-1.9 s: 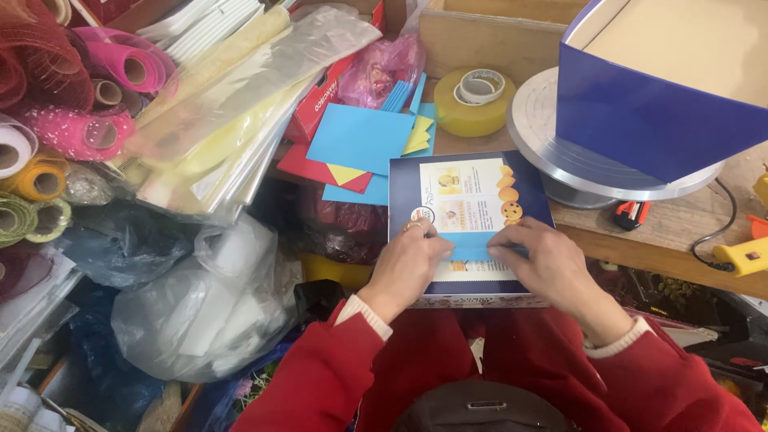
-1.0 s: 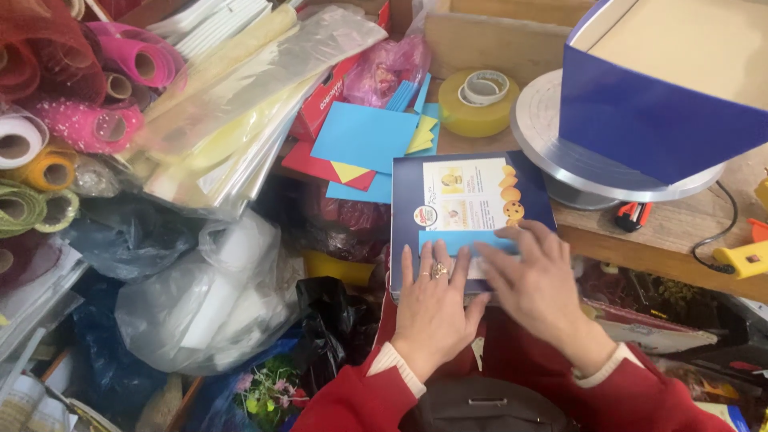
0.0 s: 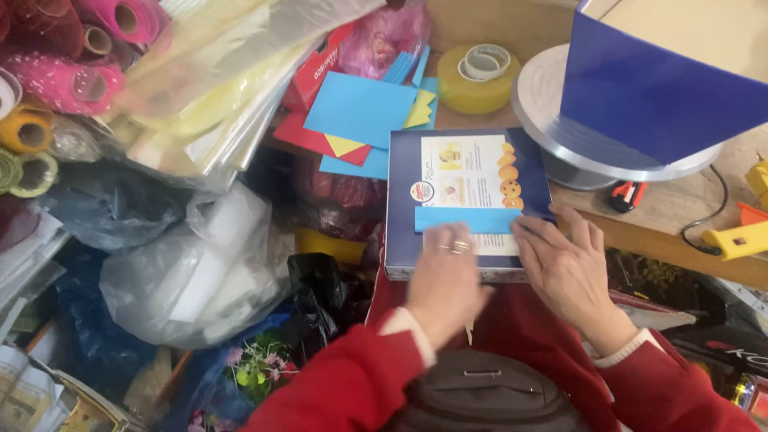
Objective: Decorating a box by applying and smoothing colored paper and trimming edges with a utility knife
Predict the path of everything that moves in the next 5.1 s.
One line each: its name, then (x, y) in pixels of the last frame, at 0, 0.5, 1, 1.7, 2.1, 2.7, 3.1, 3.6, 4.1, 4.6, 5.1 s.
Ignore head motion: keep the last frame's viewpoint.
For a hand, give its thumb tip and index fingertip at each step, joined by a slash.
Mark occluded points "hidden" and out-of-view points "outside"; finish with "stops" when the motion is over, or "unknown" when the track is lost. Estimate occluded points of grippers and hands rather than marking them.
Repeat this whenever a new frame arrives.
pleated blue paper strip: (468, 220) (446, 226) (431, 212) (469, 228) (463, 229) (464, 222) (462, 221) (462, 224) (467, 258) (483, 288) (476, 245)
left hand: (488, 294)/(465, 232) (420, 249)/(359, 229) (439, 222)/(434, 178) (452, 245)/(462, 229) (433, 232)/(438, 235) (440, 220)/(443, 220) (443, 227)/(437, 226) (451, 228)/(446, 212) (474, 245)/(467, 252) (449, 282)/(454, 279) (441, 240)/(455, 231)
right hand: (521, 240)/(515, 229) (492, 253)/(488, 237) (479, 247)/(476, 218) (491, 240)/(488, 239) (487, 231)/(486, 232) (488, 222)/(490, 216) (488, 224)/(492, 221) (490, 226)/(489, 224) (475, 259)/(480, 261) (521, 290)/(521, 293) (511, 243)/(503, 243)

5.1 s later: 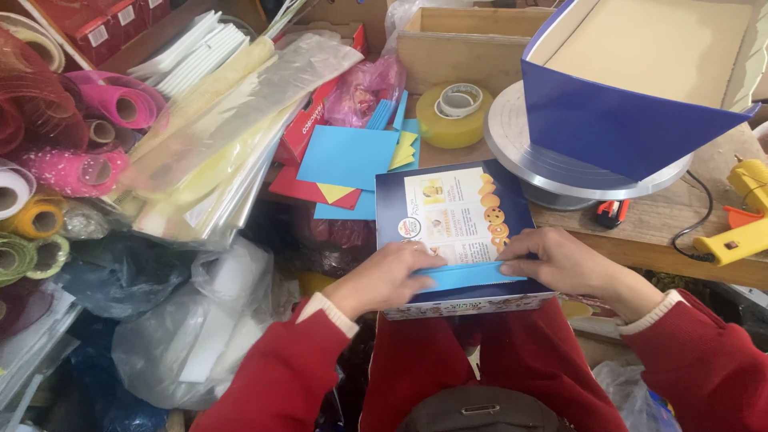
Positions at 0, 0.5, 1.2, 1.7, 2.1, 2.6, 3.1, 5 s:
pleated blue paper strip: (468, 276) (471, 275) (465, 274) (465, 279) (468, 295) (479, 321) (492, 367) (364, 108)
left hand: (432, 275)/(446, 264) (439, 274)/(439, 275) (442, 274)/(443, 274) (429, 306)/(444, 283) (453, 308)/(448, 287) (463, 318)/(461, 322) (432, 365)/(437, 360) (341, 144)/(346, 155)
right hand: (502, 270)/(495, 270) (506, 273)/(502, 276) (488, 273)/(486, 269) (505, 296)/(494, 287) (492, 301)/(488, 289) (479, 323)/(476, 310) (544, 373)/(548, 357) (513, 266)/(501, 259)

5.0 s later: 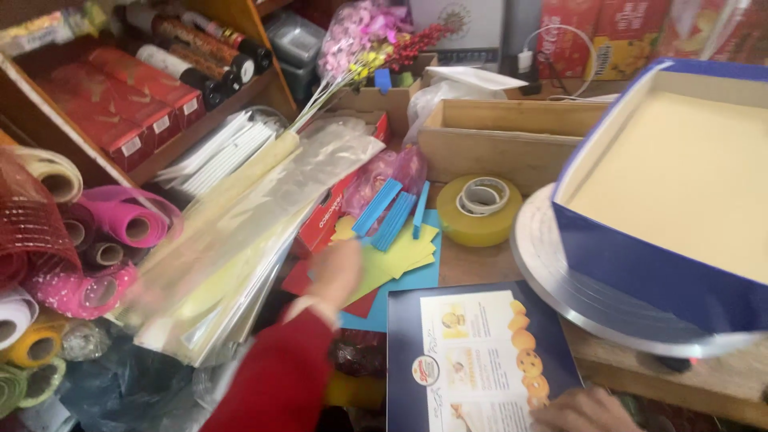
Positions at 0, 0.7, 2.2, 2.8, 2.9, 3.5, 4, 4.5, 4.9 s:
blue paper sheet: hidden (485, 391) (412, 371) (462, 380) (461, 381) (476, 376) (476, 380) (473, 392) (476, 387)
left hand: (348, 258)/(353, 268) outside outside outside/(485, 412) outside outside outside outside outside
right hand: outside/(533, 418) outside outside outside outside outside outside outside outside

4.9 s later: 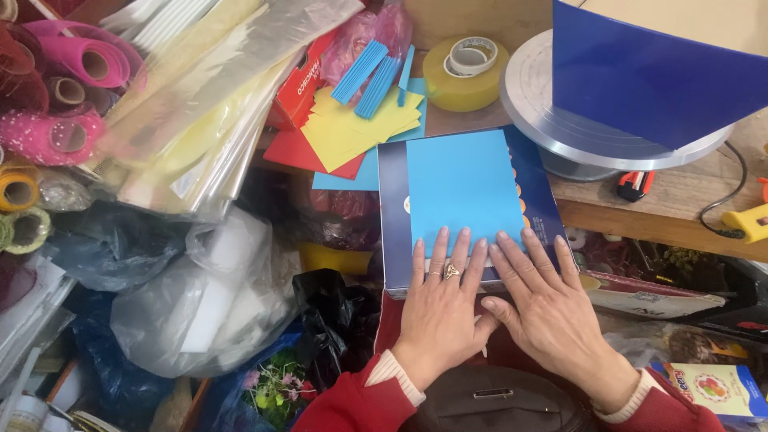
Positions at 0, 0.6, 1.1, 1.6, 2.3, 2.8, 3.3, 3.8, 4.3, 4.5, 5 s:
blue paper sheet: (464, 192) (462, 199) (462, 198) (464, 195) (424, 168) (453, 198) (465, 201) stops
left hand: (494, 306)/(483, 244) (509, 314)/(479, 246) (500, 313)/(453, 243) (435, 291)/(365, 255) (460, 244)/(459, 212) (436, 262)/(450, 246) (447, 252)/(454, 250) (450, 246)/(457, 246) (495, 293)/(469, 245) (492, 296)/(468, 247) (486, 293)/(465, 245)
right hand: (485, 303)/(491, 247) (522, 283)/(510, 247) (526, 275)/(513, 245) (503, 285)/(506, 247) (502, 259)/(497, 230) (508, 261)/(505, 245) (506, 253)/(499, 247) (512, 247)/(504, 241) (508, 249)/(504, 243) (488, 271)/(481, 244) (525, 269)/(516, 247)

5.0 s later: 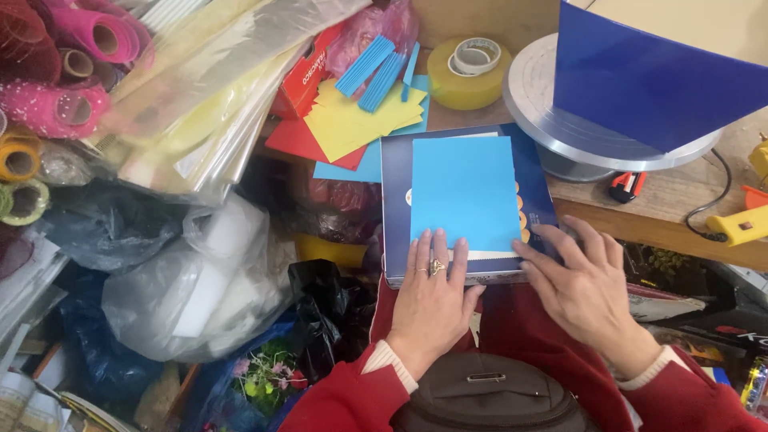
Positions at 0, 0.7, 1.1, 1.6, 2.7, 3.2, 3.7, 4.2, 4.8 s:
blue paper sheet: (464, 194) (460, 194) (414, 208) (441, 187) (464, 194) stops
left hand: (482, 288)/(463, 241) (439, 281)/(407, 245) (399, 251)/(387, 240) (454, 231)/(457, 200) (438, 237)/(444, 233) (444, 248)/(449, 236) (487, 293)/(455, 239) (480, 296)/(454, 240) (480, 294)/(455, 236)
right hand: (521, 266)/(513, 245) (518, 264)/(510, 246) (467, 287)/(457, 266) (490, 235)/(485, 213) (504, 232)/(503, 226) (506, 237)/(503, 233) (499, 237)/(502, 236) (469, 267)/(463, 241) (535, 254)/(526, 235)

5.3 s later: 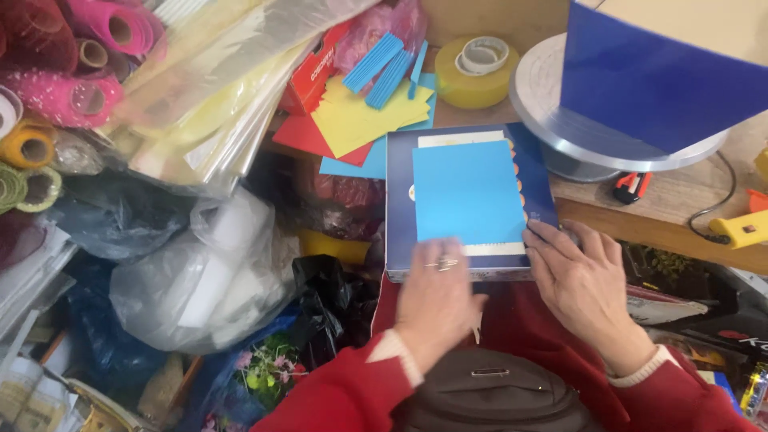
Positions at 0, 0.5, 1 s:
blue paper sheet: (469, 193) (427, 203) (452, 183)
left hand: (484, 299)/(456, 241) (411, 262)/(369, 251) (449, 228)/(443, 179)
right hand: (533, 251)/(526, 235) (484, 274)/(478, 250) (490, 254)/(481, 235)

